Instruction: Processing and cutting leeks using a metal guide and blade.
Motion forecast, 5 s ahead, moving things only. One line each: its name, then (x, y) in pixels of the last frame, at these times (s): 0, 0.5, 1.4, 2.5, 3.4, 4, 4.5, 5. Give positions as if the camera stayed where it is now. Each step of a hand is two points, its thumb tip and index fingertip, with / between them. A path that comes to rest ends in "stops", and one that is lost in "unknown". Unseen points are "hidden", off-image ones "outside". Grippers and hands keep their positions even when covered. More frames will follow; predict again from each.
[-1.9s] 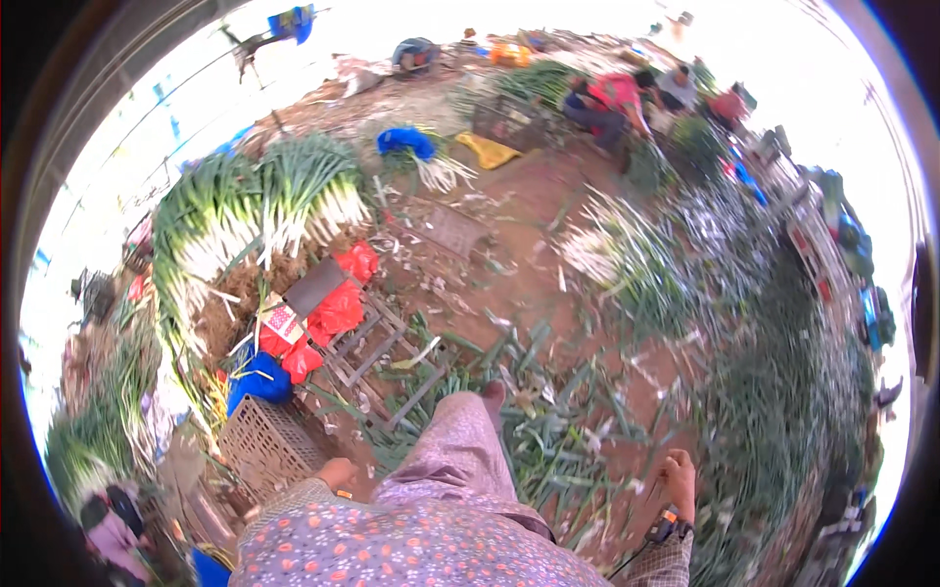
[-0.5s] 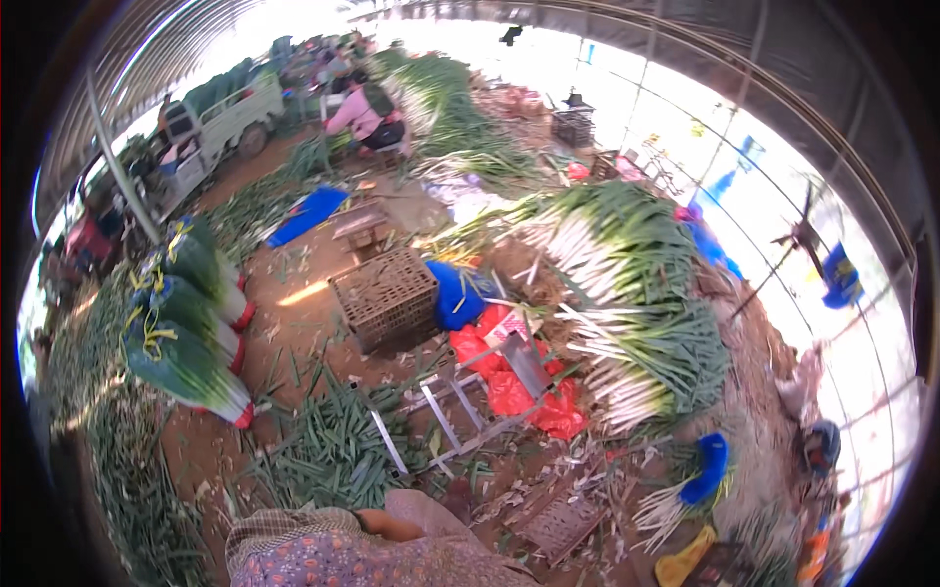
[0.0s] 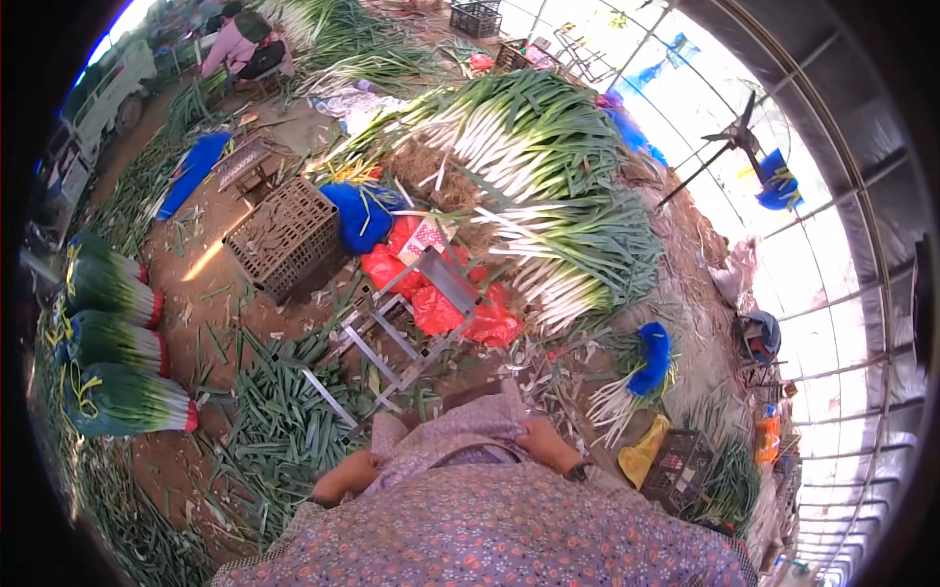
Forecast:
small low stool: (473, 396) (479, 411) (485, 426) hidden hidden hidden hidden hidden
left hand: (392, 478)/(391, 472) (434, 426)/(427, 423) (514, 428)/(505, 426) (484, 356)/(473, 336) (467, 379)/(458, 378) (509, 411)/(506, 415) (481, 382)/(477, 381) (426, 383)/(410, 372)
right hand: (517, 441)/(517, 430) (543, 367)/(528, 358) (465, 302)/(454, 306) (472, 295)/(462, 291) (483, 304)/(481, 303) (460, 279)/(458, 278) (460, 267)/(458, 266) (465, 282)/(464, 283)

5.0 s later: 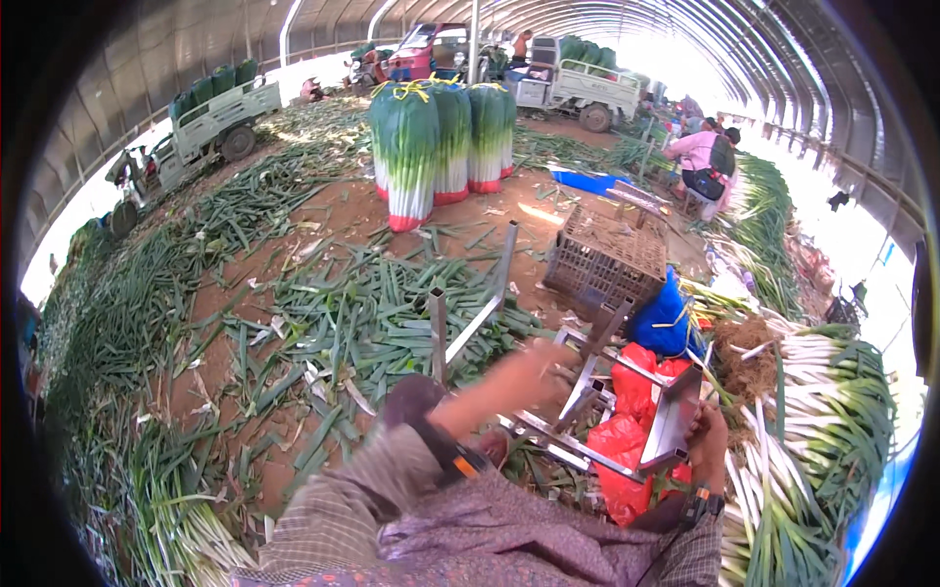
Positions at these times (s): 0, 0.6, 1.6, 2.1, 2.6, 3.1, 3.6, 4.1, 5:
left hand: (567, 395)/(575, 365) (439, 290)/(437, 273) (427, 283)/(422, 288) (427, 281)/(422, 286) (423, 284)/(419, 286) (422, 282)/(417, 285) (423, 281)/(418, 286) (416, 282)/(412, 283) (566, 417)/(566, 413)
right hand: (708, 408)/(706, 408) (695, 399)/(692, 407) (684, 451)/(687, 449) (682, 451)/(686, 447) (684, 451)/(686, 451) (687, 453)/(688, 453) (686, 451)/(686, 449) (680, 450)/(682, 448) (732, 496)/(727, 495)

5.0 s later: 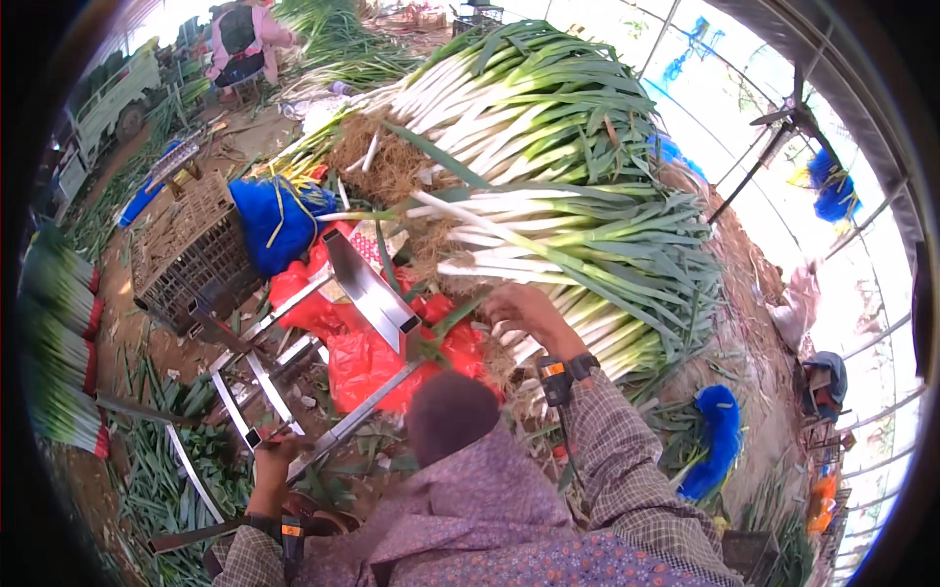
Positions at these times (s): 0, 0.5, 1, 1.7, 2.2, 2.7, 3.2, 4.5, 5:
leek: hidden hidden (440, 148) (241, 413) (216, 388) (313, 415) (310, 434) (297, 423) (312, 425)
leek: hidden hidden hidden hidden hidden hidden hidden (428, 132) (144, 378)
left hand: (291, 438)/(287, 435) (253, 483)/(249, 473) (207, 432)/(208, 423) (164, 459)/(171, 451) (133, 494)/(135, 460) (245, 444)/(244, 439) (311, 449)/(303, 425) (287, 450)/(280, 431) (152, 425)/(128, 406)
right hand: (494, 300)/(489, 301) (503, 255)/(505, 258) (494, 136)/(488, 131) (315, 404)/(312, 389) (287, 339)/(271, 327) (371, 366)/(361, 367) (449, 313)/(449, 310) (479, 121)/(431, 112) (206, 417)/(196, 377)

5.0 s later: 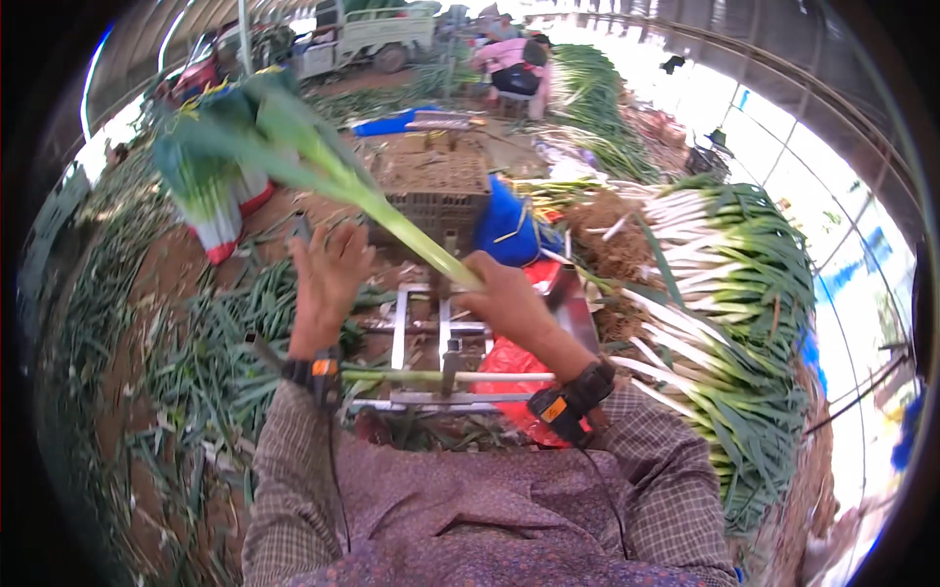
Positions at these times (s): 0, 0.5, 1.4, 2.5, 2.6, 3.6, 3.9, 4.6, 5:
leek: (411, 238) (440, 298) (456, 371) stops
leek: hidden hidden hidden (679, 307) (675, 296) (450, 356) (459, 360) stops
leek: hidden hidden hidden hidden hidden (667, 368) (676, 384) (710, 279) (469, 258)
left hand: (351, 272)/(350, 242) (296, 281)/(320, 270) (415, 387)/(412, 366) (409, 384)/(411, 364) (411, 384)/(413, 362) (392, 363)/(393, 357) (408, 364)/(410, 356) (419, 374)/(426, 353) (421, 363)/(422, 356)
right hand: (459, 298)/(469, 271) (541, 320)/(533, 302) (605, 348)/(602, 342) (694, 307)/(691, 302) (689, 293)/(688, 290) (516, 368)/(512, 362) (668, 375)/(662, 383) (719, 266)/(717, 274) (463, 295)/(468, 273)

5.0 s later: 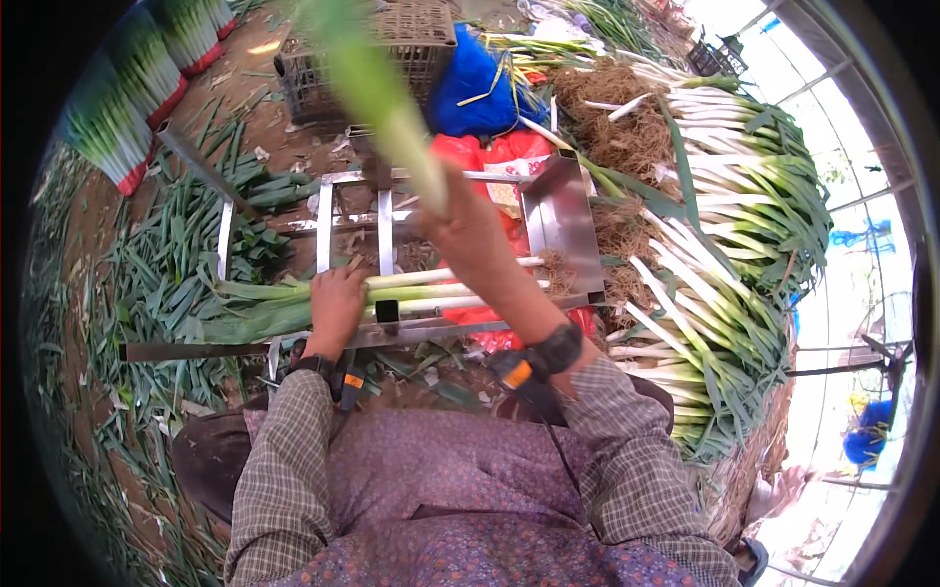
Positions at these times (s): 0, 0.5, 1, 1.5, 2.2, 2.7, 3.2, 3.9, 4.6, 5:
leek: (419, 161) (390, 257) (407, 267) stops
leek: hidden hidden hidden hidden hidden (748, 250) (724, 375) (769, 242) (338, 240) (320, 203)
left hand: (363, 286)/(363, 274) (357, 290)/(360, 278) (356, 268)/(353, 260) (344, 271)/(339, 260) (342, 262)/(334, 254) (346, 273)/(338, 261) (343, 267)/(335, 259) (356, 165)/(370, 155) (272, 173)/(297, 187) (239, 193)/(254, 189)
right hand: (411, 216)/(420, 176) (440, 262)/(440, 249) (566, 262)/(560, 253) (696, 242)/(700, 247) (702, 321)/(695, 322) (732, 254)/(732, 260) (736, 366)/(748, 366) (808, 242)/(788, 180) (533, 352)/(529, 343) (482, 213)/(476, 202)

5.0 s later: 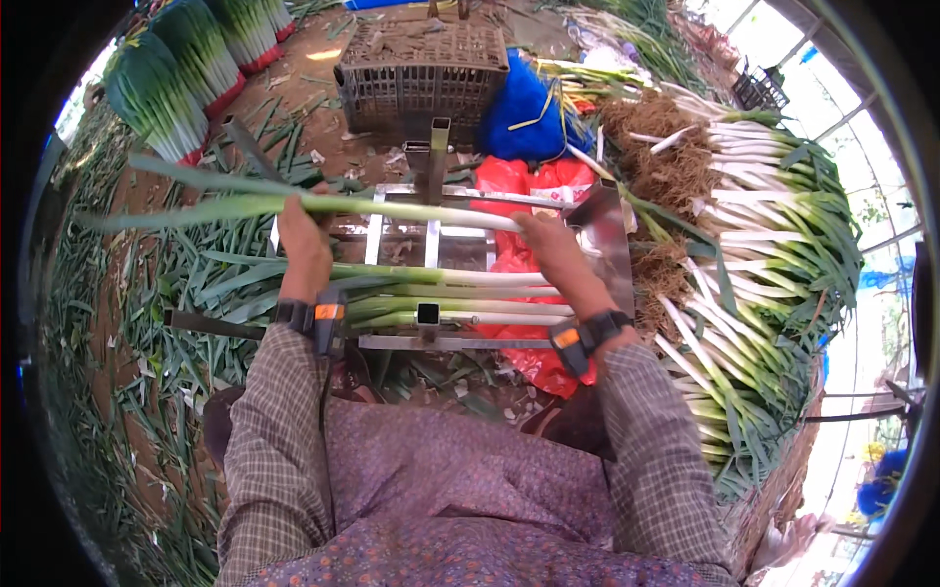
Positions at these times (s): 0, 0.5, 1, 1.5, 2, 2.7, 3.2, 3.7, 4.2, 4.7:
leek: (374, 208) (452, 262) (460, 265) (441, 265) stops
leek: hidden hidden (713, 372) (694, 359) (748, 371) (398, 228) (421, 249) (426, 248) (442, 246) (457, 257)
left hand: (297, 190)/(312, 188) (408, 258)/(414, 242) (397, 259)/(394, 250) (379, 255)/(374, 247) (385, 261)/(387, 252) (412, 271)/(406, 255) (415, 274)/(409, 257) (411, 274)/(405, 261) (403, 257)/(412, 239) (402, 257)/(403, 244)
right hand: (525, 234)/(520, 223) (529, 272)/(526, 270) (674, 369)/(678, 370) (691, 342)/(682, 346) (756, 369)/(754, 369) (453, 247)/(431, 219) (517, 264)/(516, 256) (522, 259)/(516, 235) (515, 265)/(511, 253) (678, 304)/(668, 285)

